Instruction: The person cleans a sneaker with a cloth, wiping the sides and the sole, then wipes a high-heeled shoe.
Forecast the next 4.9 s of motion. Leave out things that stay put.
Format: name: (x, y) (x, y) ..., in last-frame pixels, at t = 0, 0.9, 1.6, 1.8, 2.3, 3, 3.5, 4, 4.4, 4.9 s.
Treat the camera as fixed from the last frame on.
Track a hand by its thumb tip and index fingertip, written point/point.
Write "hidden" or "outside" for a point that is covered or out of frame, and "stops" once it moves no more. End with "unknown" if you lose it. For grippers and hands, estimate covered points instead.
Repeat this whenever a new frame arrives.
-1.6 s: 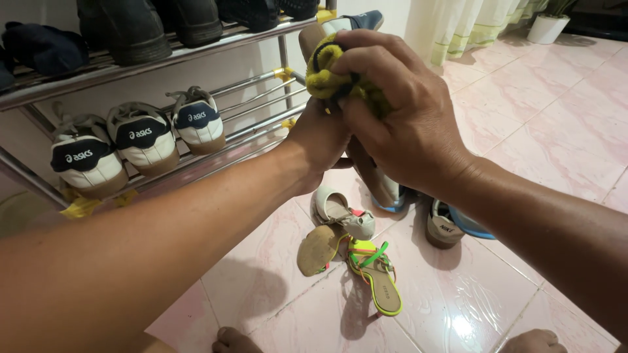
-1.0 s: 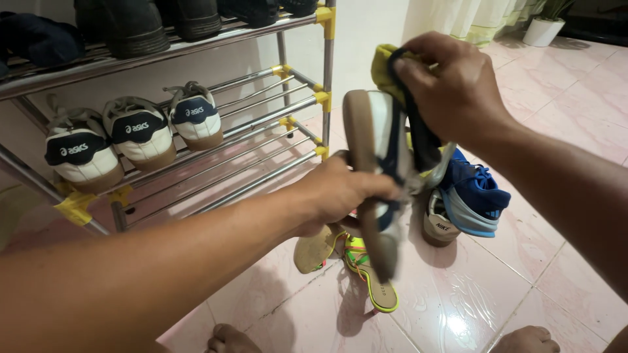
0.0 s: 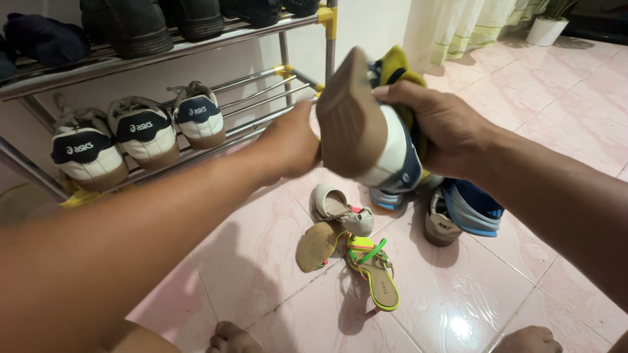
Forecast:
white sneaker with navy stripes and brown sole: (371, 127) (342, 126) (397, 134) (367, 102) (362, 144) (385, 187) (410, 192) (451, 179) (423, 184) (424, 200)
yellow and black cloth: (402, 88) (351, 95) (451, 60) (426, 52) (412, 61) (380, 94) (407, 101) (426, 76) (441, 65) (398, 82)
left hand: (336, 143)/(313, 100) (285, 39)/(365, 61) (347, 40)/(427, 92) outside/(369, 61) (328, 63)/(394, 94) (371, 101)/(393, 140) (408, 136)/(386, 145) (467, 165)/(416, 87) (427, 173)/(390, 132) (403, 127)/(392, 137)
right hand: (379, 91)/(364, 100) (343, 128)/(357, 79) outside/(426, 5) outside/(414, 3) (415, 21)/(399, 31) (373, 83)/(373, 74) (378, 76)/(376, 90) (413, 24)/(407, 44) (439, 20)/(415, 37) (368, 103)/(371, 83)

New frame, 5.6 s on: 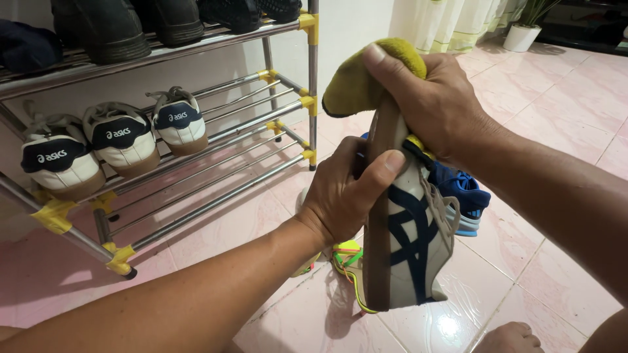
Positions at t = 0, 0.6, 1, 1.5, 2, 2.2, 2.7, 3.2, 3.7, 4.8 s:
white sneaker with navy stripes and brown sole: (406, 206) (410, 210) (390, 201) (380, 205) (387, 217) (388, 222) (395, 229) (397, 209) (389, 199) (364, 183)
yellow and black cloth: (373, 78) (385, 72) (399, 101) (401, 146) (412, 149) (411, 142) (422, 144) (445, 165) (430, 172) (402, 207)
left hand: (398, 157)/(380, 157) (403, 171)/(382, 160) (379, 150)/(365, 152) (352, 139)/(367, 154) (387, 162)/(390, 168) (392, 161)/(392, 181) (402, 175)/(385, 175) (407, 221)/(382, 163) (391, 222)/(375, 163) (332, 175)/(352, 186)
right hand: (372, 60)/(364, 82) (395, 41)/(384, 77) (377, 93)/(369, 91) (348, 125)/(346, 115) (355, 155)/(359, 98) (350, 134)/(368, 122) (371, 98)/(375, 105) (396, 105)/(379, 129) (370, 122)/(365, 143) (375, 152)/(369, 153)

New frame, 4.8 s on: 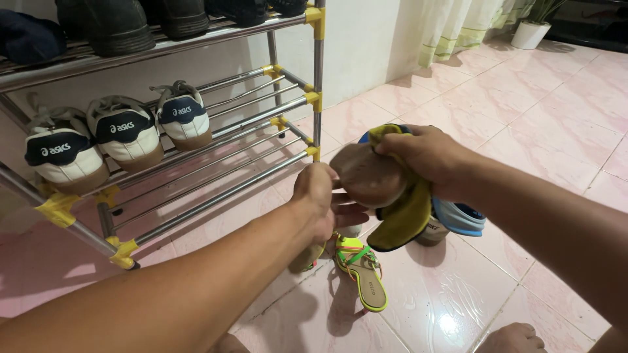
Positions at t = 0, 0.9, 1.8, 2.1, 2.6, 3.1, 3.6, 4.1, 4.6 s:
white sneaker with navy stripes and brown sole: (369, 176) (372, 185) (349, 157) (359, 161) (381, 164) (355, 173) (381, 186) (389, 177) (369, 163)
yellow and black cloth: (407, 201) (436, 166) (403, 162) (384, 109) (433, 150) (341, 125) (426, 162) (465, 152) (425, 168)
left hand: (337, 169)/(356, 180) (380, 142)/(386, 168) (356, 136)/(318, 113) (356, 123)/(363, 147) (392, 140)/(365, 135) (361, 148)/(351, 140) (400, 156)/(367, 129) (394, 164)/(366, 143) (370, 138)/(337, 131)
right hand: (380, 146)/(374, 147) (400, 100)/(418, 108) (369, 129)/(378, 107) (366, 105)/(370, 86) (424, 75)/(422, 77) (347, 127)/(342, 108) (394, 97)/(405, 106) (470, 70)/(461, 91) (384, 110)/(385, 100)

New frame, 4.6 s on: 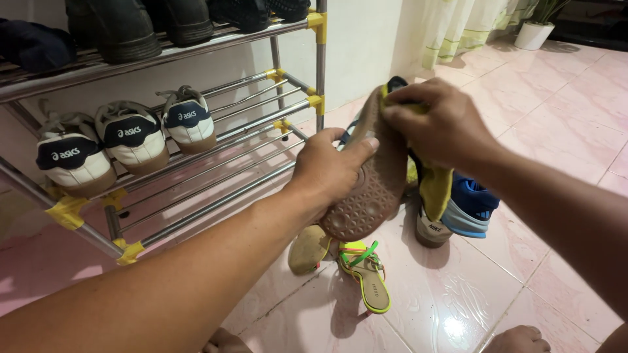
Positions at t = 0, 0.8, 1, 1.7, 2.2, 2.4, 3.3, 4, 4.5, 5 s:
white sneaker with navy stripes and brown sole: (373, 167) (364, 165) (354, 165) (352, 169) (374, 175) (356, 171) (349, 159) (334, 153) (325, 142) (331, 148)
yellow and black cloth: (430, 172) (423, 180) (417, 188) (417, 197) (434, 185) (420, 198) (425, 186) (408, 200) (382, 231) (406, 215)
left hand: (374, 142)/(341, 134) (366, 134)/(335, 127) (348, 132)/(344, 139) (341, 135)/(344, 145) (362, 141)/(363, 151) (345, 138)/(348, 152) (336, 130)/(341, 145) (322, 123)/(323, 142) (305, 117)/(312, 132) (318, 118)/(318, 136)
right hand: (388, 114)/(388, 104) (381, 123)/(374, 113) (368, 139)/(358, 130) (359, 151)/(356, 139) (382, 125)/(378, 118) (362, 148)/(358, 139) (372, 142)/(364, 131) (350, 159)/(339, 145) (329, 183)/(317, 166) (348, 158)/(342, 147)

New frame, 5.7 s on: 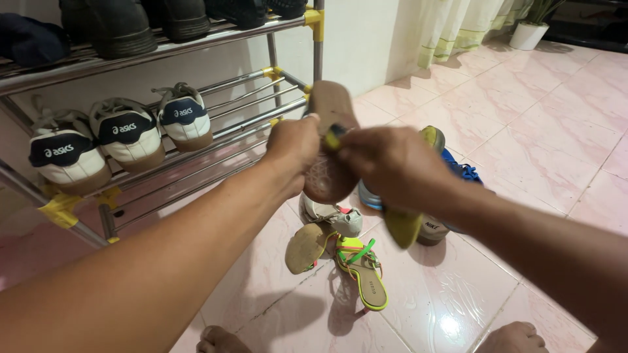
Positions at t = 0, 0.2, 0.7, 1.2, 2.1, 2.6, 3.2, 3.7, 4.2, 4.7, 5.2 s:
white sneaker with navy stripes and brown sole: (329, 145) (325, 130) (340, 146) (343, 145) (321, 136) (335, 140) (365, 115) (359, 134) (369, 162) (392, 169) (346, 149)
yellow and black cloth: (398, 216) (381, 225) (414, 201) (418, 187) (392, 207) (409, 195) (383, 229) (392, 224) (427, 242) (449, 247) (420, 89)
left hand: (316, 114)/(320, 132) (301, 107)/(310, 123) (327, 114)/(332, 132) (323, 114)/(330, 133) (307, 106)/(309, 121) (322, 106)/(329, 124) (373, 119)/(357, 98) (344, 103)/(345, 107) (349, 118)/(356, 136) (360, 138)/(380, 161) (387, 176)/(391, 176)
right hand: (342, 157)/(339, 151) (329, 173)/(320, 161) (354, 143)/(351, 136) (369, 122)/(367, 121) (350, 155)/(346, 146) (353, 138)/(359, 134) (371, 105)/(351, 139) (368, 109)/(346, 149) (371, 129)/(357, 172) (388, 129)/(377, 175) (463, 1)/(441, 30)

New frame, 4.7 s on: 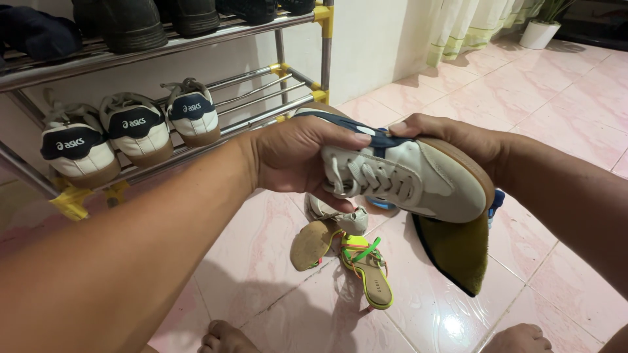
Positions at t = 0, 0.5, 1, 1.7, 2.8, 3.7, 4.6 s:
white sneaker with navy stripes and brown sole: (397, 167) (350, 147) (338, 150) (345, 140) (337, 144) (376, 155) (319, 127)
yellow and black cloth: (453, 245) (426, 87) (373, 104) (418, 119) (387, 115) (305, 155) (333, 89)
left hand: (366, 135)/(385, 158) (391, 174)/(395, 174) (387, 176)/(390, 170) (397, 136)/(395, 169) (380, 174)/(376, 169) (365, 180)/(386, 173) (382, 151)/(381, 151)
right hand: (394, 126)/(381, 173) outside/(449, 27) (368, 120)/(369, 98) (408, 101)/(407, 107) (375, 115)/(374, 121) (294, 211)/(277, 165) (345, 89)/(335, 91)

